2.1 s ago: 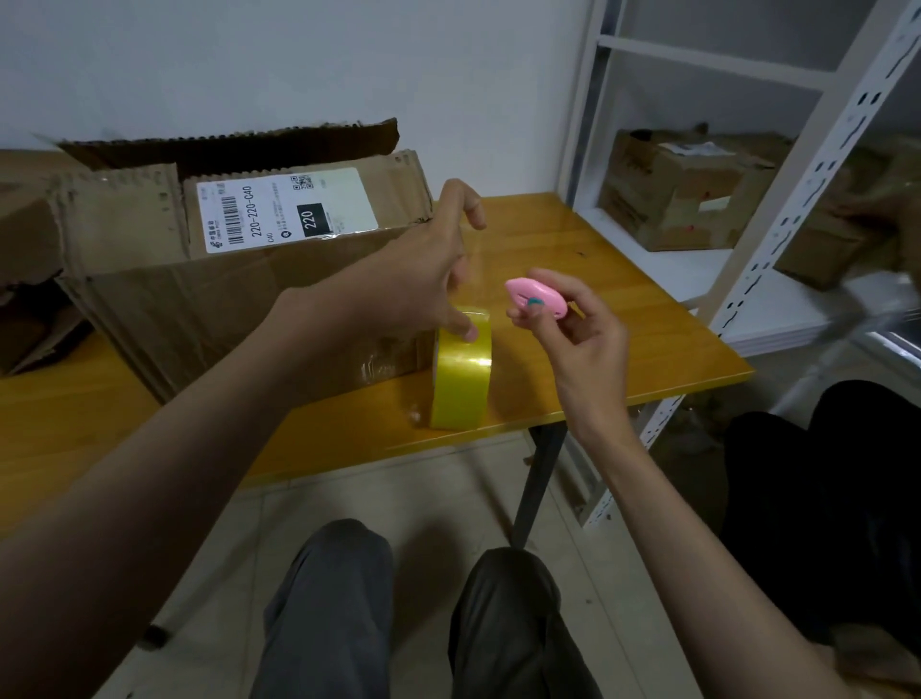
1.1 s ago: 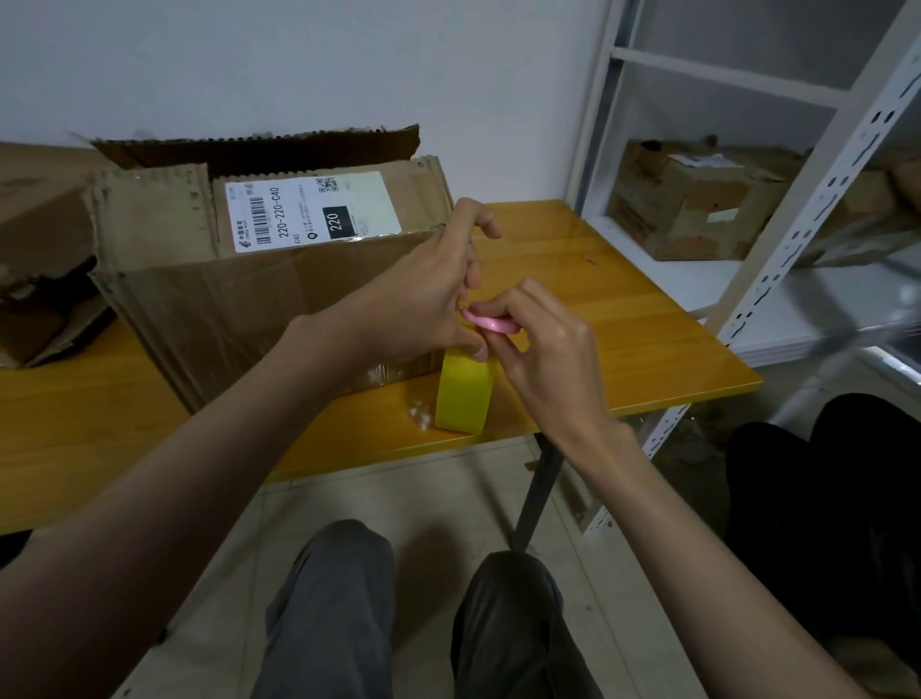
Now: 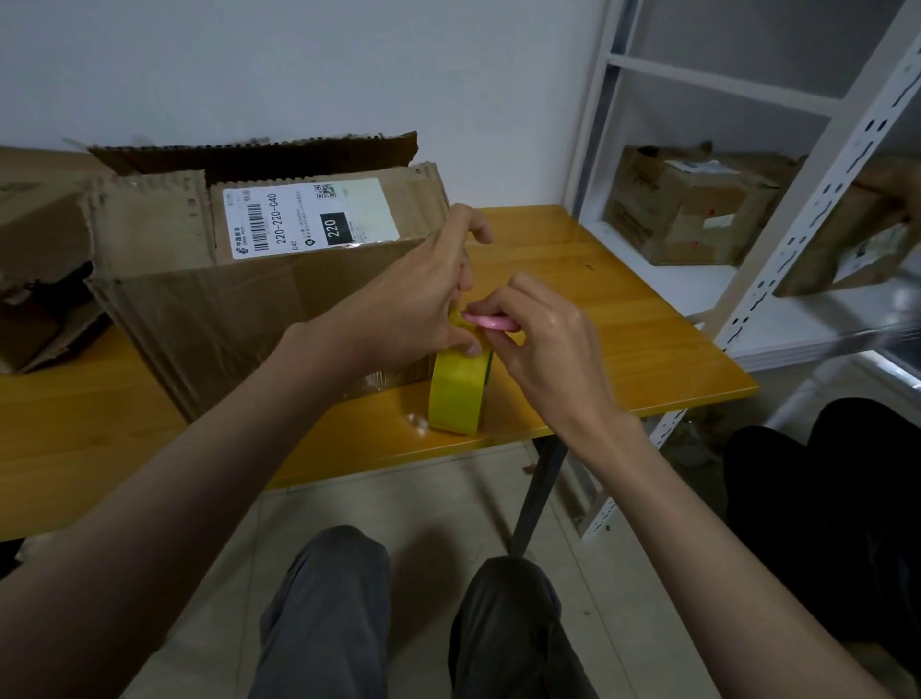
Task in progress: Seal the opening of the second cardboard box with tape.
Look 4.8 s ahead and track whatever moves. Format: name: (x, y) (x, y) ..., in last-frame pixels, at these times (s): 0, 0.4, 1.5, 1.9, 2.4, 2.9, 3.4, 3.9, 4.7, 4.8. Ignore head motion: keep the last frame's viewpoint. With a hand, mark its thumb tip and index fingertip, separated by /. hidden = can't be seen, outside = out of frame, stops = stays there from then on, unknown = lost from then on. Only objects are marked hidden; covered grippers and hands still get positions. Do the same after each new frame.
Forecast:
yellow tape roll: (459, 376) (463, 372) (462, 374) (457, 378) (450, 384) (455, 385) (463, 388) (467, 384) (476, 383) (479, 383)
small pink cutter: (492, 321) (534, 331) (512, 354) stops
strip of clear tape: hidden (482, 268) (484, 268) (485, 265) (488, 271) (486, 256) (474, 260) (489, 242) (534, 231) (531, 228)
left hand: (484, 353)/(490, 244) (489, 355)/(490, 244) (465, 273)/(488, 240) (462, 278)/(484, 243) (455, 256)/(498, 226) (477, 323)/(518, 203) (474, 336)/(487, 216) (444, 318)/(485, 232) (477, 330)/(540, 221) (469, 320)/(534, 220)
right hand: (474, 327)/(480, 317) (519, 330)/(525, 326) (522, 298)/(510, 295) (497, 298)/(453, 308) (437, 322)/(436, 325) (451, 318)/(445, 319) (471, 321)/(455, 324) (451, 383)/(493, 331) (466, 369)/(510, 317) (466, 369)/(513, 316)

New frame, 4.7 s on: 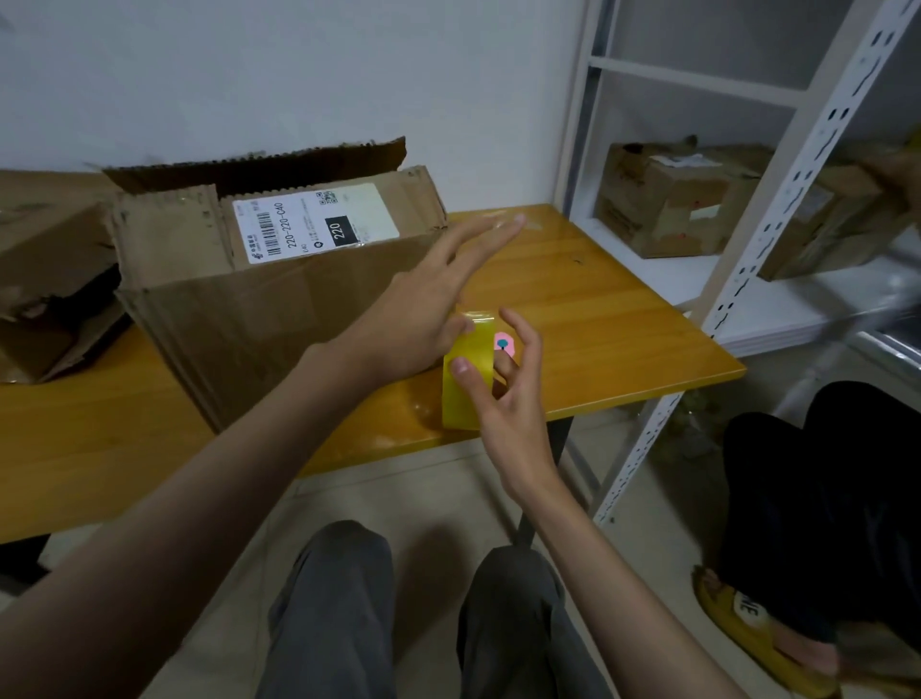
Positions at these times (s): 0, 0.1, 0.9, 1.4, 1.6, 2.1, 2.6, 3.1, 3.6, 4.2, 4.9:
yellow tape roll: (468, 370) (469, 370) (476, 365) (480, 369) (480, 373) (574, 318) (589, 342) (567, 341) stops
strip of clear tape: (515, 226) (513, 224) (499, 196) (514, 208) (517, 174) (492, 188) (458, 206) (399, 177) (291, 155) (233, 138) (241, 175)
left hand: (467, 322)/(520, 217) (460, 313)/(515, 216) (458, 296)/(516, 196) (469, 317)/(534, 205) (486, 333)/(532, 176) (493, 223)/(481, 175) (452, 206)/(441, 182) (381, 160)/(376, 161) (269, 132)/(269, 130) (211, 132)/(177, 100) (230, 191)/(229, 197)
right hand: (458, 359)/(498, 309) (458, 359)/(500, 308) (466, 347)/(493, 339) (467, 357)/(505, 324) (471, 375)/(504, 336) (533, 317)/(575, 288) (522, 308)/(535, 288) (413, 212)/(391, 208) (310, 171)/(287, 160) (293, 172)/(286, 162) (261, 148)/(266, 121)

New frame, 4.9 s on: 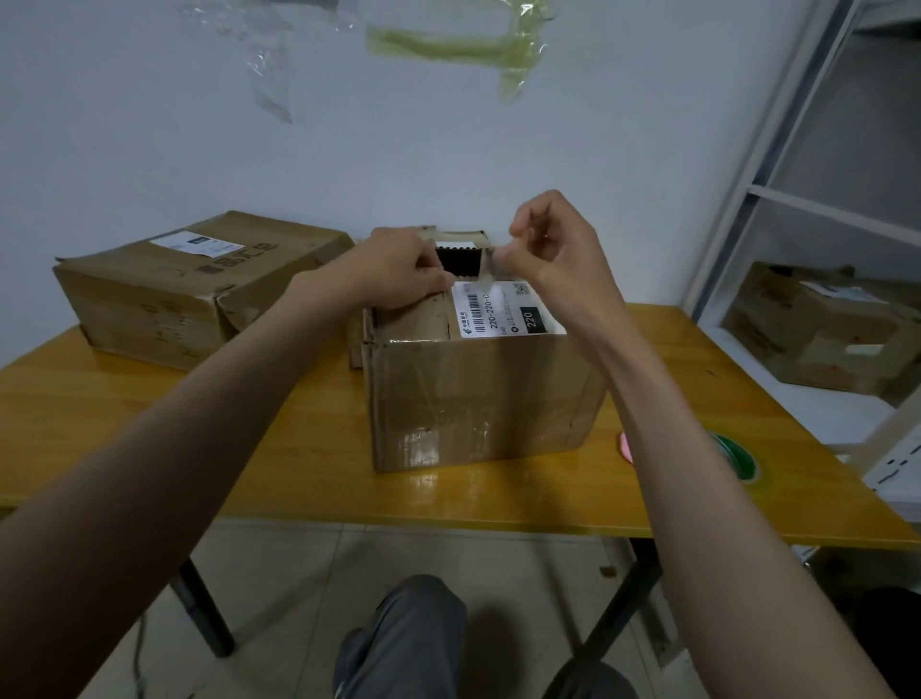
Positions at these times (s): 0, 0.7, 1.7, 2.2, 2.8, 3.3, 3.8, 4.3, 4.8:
cardboard box with white 220 label: (482, 360) (490, 362) (489, 361) (489, 359) (494, 360) (500, 363) (503, 362) stops
strip of clear tape: (472, 267) (420, 302) (417, 304) (417, 298) (430, 282) (440, 283) (444, 293) (450, 300) (455, 299)
left hand: (454, 275)/(445, 276) (432, 264)/(444, 271) (420, 258)/(438, 269) (414, 256)/(443, 260) (446, 188)/(462, 252) (471, 323)/(466, 261) (442, 264)/(461, 256) (454, 268)/(466, 246) (460, 266)/(473, 245)
right hand: (502, 253)/(517, 236) (447, 306)/(440, 264) (437, 325)/(435, 279) (442, 319)/(417, 247) (455, 289)/(465, 250) (464, 286)/(469, 278) (469, 290)/(473, 282) (478, 281)/(477, 273) (479, 278)/(481, 274)

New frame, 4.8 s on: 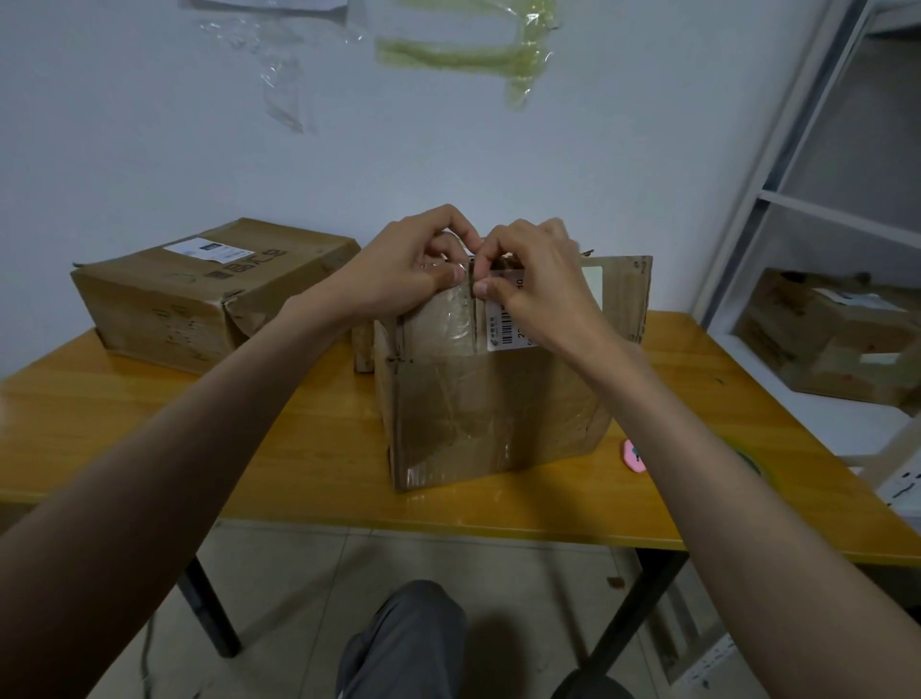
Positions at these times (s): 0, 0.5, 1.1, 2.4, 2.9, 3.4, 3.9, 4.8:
left hand: (459, 272)/(471, 252) (493, 309)/(482, 252) (486, 287)/(479, 254) (476, 290)/(459, 263) (475, 284)/(461, 248) (492, 288)/(472, 284) (489, 253)/(462, 283) (454, 272)/(451, 281)
right hand: (478, 284)/(479, 280) (484, 281)/(501, 248) (484, 271)/(502, 254) (461, 327)/(484, 280) (462, 332)/(500, 289) (455, 352)/(480, 257) (469, 275)/(474, 284) (463, 286)/(460, 275)

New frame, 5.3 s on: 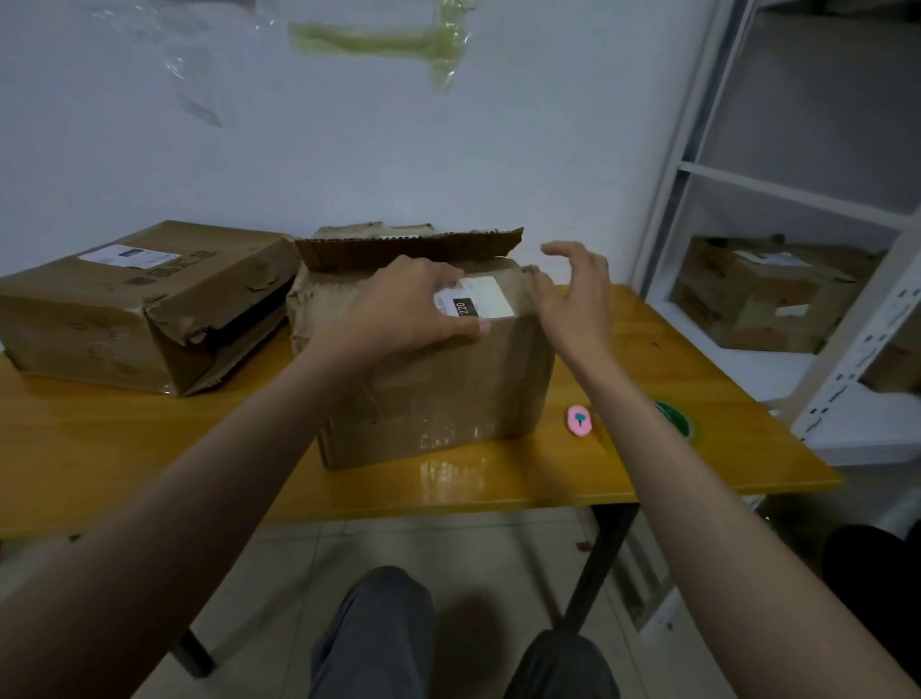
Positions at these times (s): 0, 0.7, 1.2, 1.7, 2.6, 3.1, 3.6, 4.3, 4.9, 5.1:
yellow tape roll: (672, 425) (672, 425) (672, 425) (672, 425) (672, 425) (672, 425) (647, 428) (520, 428) (532, 446) (526, 449)
cardboard box with white 220 label: (427, 357) (415, 392) (463, 407) (407, 436) (384, 409) (403, 382) (395, 360) stops
left hand: (488, 322)/(462, 271) (382, 398)/(459, 319) (397, 377)/(443, 310) (461, 246)/(435, 252) (420, 389)/(421, 303) (450, 343)/(416, 290) (524, 352)/(516, 335) (496, 401)/(492, 391) (527, 350)/(522, 346) (514, 342)/(513, 344)
right hand: (537, 267)/(541, 248) (517, 317)/(514, 288) (601, 333)/(593, 349) (489, 406)/(480, 365) (475, 377)/(496, 316) (523, 360)/(545, 297) (626, 453)/(642, 427) (501, 464)/(519, 445) (515, 413)/(516, 421) (509, 407)/(510, 414)

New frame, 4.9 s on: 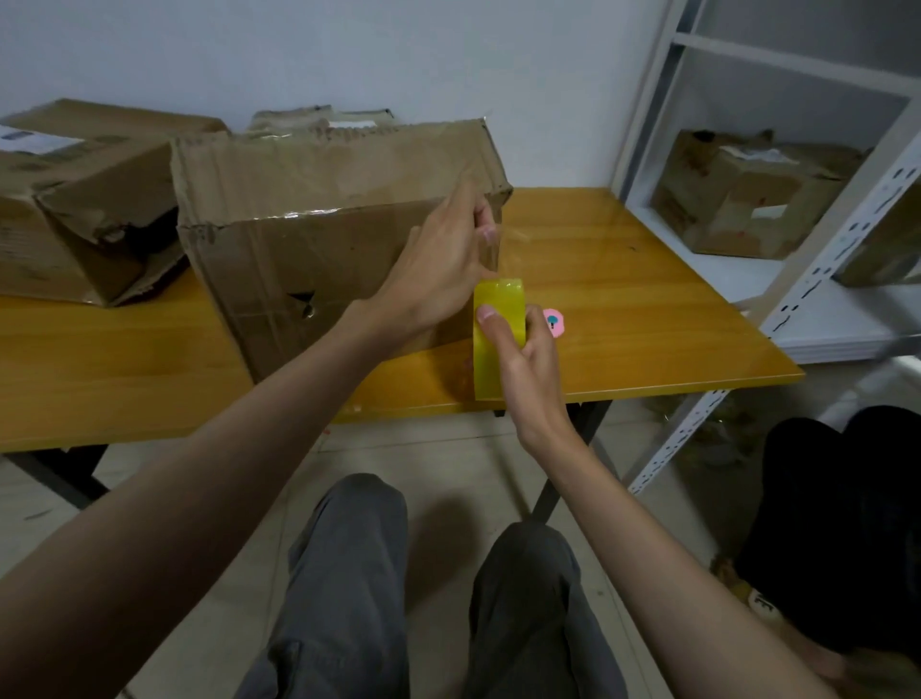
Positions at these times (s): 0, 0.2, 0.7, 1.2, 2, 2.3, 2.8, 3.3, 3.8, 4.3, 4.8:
small pink cutter: (553, 323) (553, 323) (553, 323) (549, 321) (578, 282) (542, 279) (520, 291) (514, 290) (594, 284) (543, 327) (543, 327)
strip of clear tape: hidden hidden hidden hidden hidden hidden hidden hidden (519, 232) (536, 219) (536, 231)
left hand: (495, 233)/(489, 229) (480, 227)/(480, 229) (524, 275)/(495, 215) (518, 310)/(499, 209) (512, 309)/(493, 210) (515, 322)/(498, 212) (515, 321)/(508, 209) (516, 320)/(510, 213) (518, 325)/(518, 211) (521, 320)/(530, 203) (521, 305)/(533, 208)
right hand: (482, 306)/(482, 316) (475, 299)/(477, 309) (505, 297)/(500, 303) (558, 319)/(538, 312) (582, 283)/(564, 258) (551, 286)/(533, 256) (519, 296)/(515, 277) (508, 293)/(507, 278) (579, 289)/(581, 279) (552, 297)/(558, 287) (496, 326)/(518, 275)

